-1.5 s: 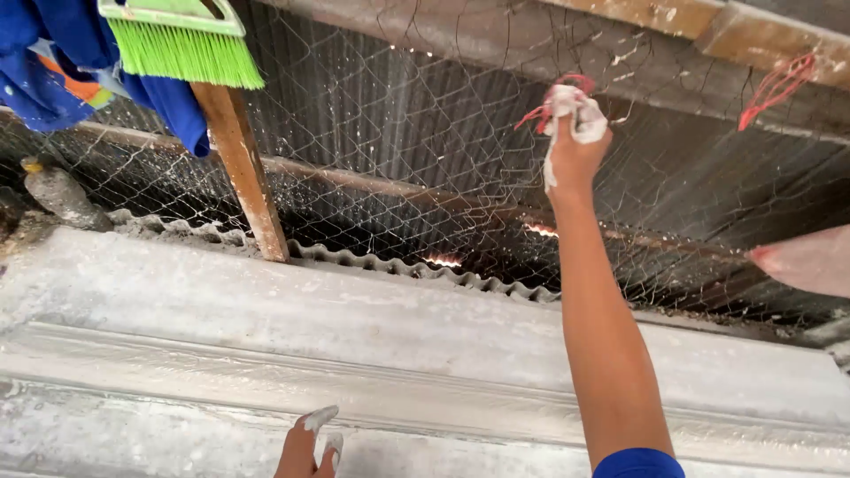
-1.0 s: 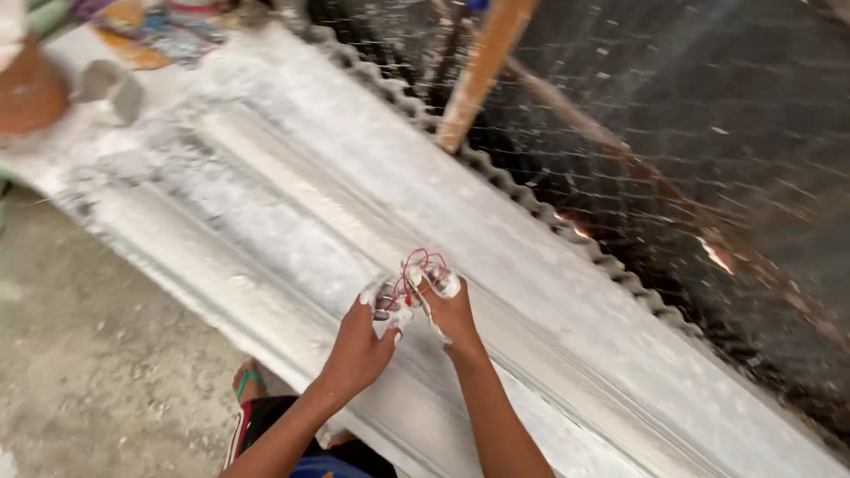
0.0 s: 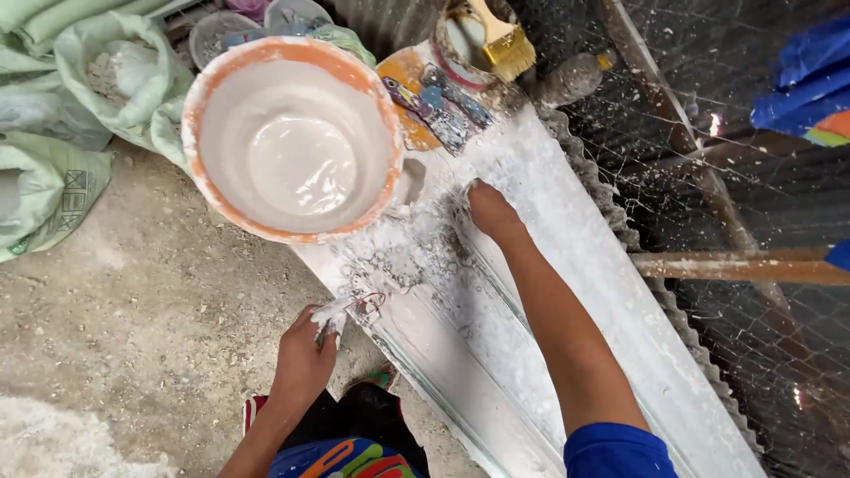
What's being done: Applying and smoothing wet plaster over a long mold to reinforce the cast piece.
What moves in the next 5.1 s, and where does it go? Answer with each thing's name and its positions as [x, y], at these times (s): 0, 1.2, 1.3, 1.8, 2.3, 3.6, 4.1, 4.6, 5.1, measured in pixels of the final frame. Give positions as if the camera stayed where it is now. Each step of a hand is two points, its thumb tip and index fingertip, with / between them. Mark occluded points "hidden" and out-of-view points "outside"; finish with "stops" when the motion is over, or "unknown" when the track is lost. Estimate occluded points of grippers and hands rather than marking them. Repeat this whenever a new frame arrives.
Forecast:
red string loop: [368, 304] hidden hidden [387, 314] [373, 307] [372, 287] stops
left hand: [331, 331]/[336, 326] [370, 290]/[369, 282] [371, 289]/[368, 281] [370, 293]/[367, 286] [351, 286]/[344, 282] [387, 358]/[386, 337] [379, 333]/[390, 297] [380, 359]/[381, 329] [342, 432]/[329, 393]
right hand: [482, 211]/[471, 204] [378, 319]/[392, 298] [384, 318]/[392, 300] [419, 319]/[422, 314] [406, 321]/[428, 315] [484, 435]/[500, 428] [389, 330]/[404, 316] [429, 379]/[449, 365] [421, 382]/[434, 364]

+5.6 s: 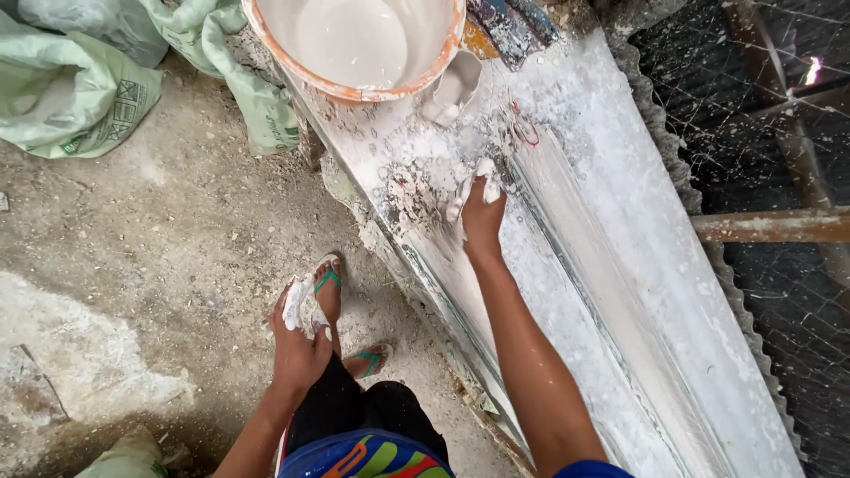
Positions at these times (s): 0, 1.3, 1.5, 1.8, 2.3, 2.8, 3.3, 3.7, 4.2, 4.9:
red string loop: [523, 127] [519, 141] [521, 127] [526, 106] [522, 126] [519, 144] stops
left hand: [323, 326]/[298, 288] [496, 129]/[494, 129] [504, 123]/[503, 120] [531, 109]/[531, 106] [507, 132]/[499, 127] [508, 134]/[505, 129] [497, 132]/[495, 130] [518, 176]/[516, 168] [540, 188]/[532, 177] [518, 193]/[515, 175]
right hand: [468, 179]/[476, 184] [529, 146]/[537, 147] [520, 136]/[530, 135] [528, 142]/[541, 137] [508, 165]/[516, 157] [565, 152]/[561, 155] [528, 171]/[547, 174] [528, 183]/[546, 172] [623, 219]/[631, 217] [581, 139]/[586, 135]

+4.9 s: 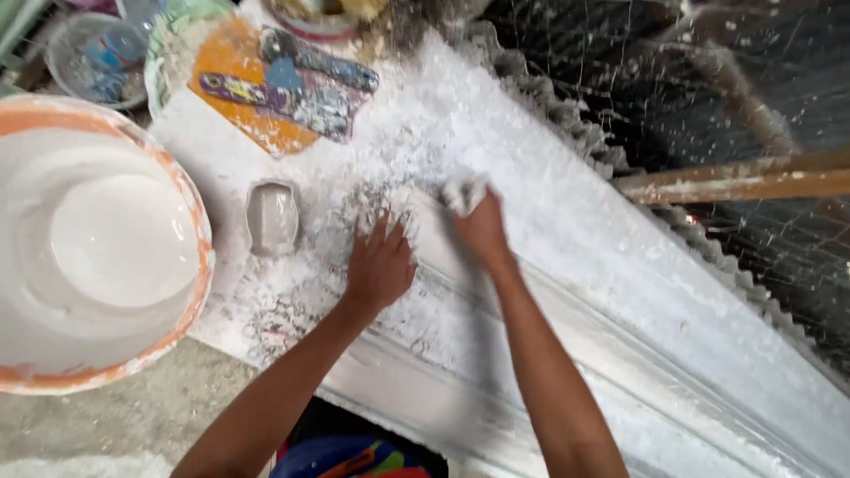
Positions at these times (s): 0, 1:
left hand: [411, 265]/[402, 245] [352, 295]/[354, 308]
right hand: [446, 197]/[453, 184] [503, 329]/[529, 300]

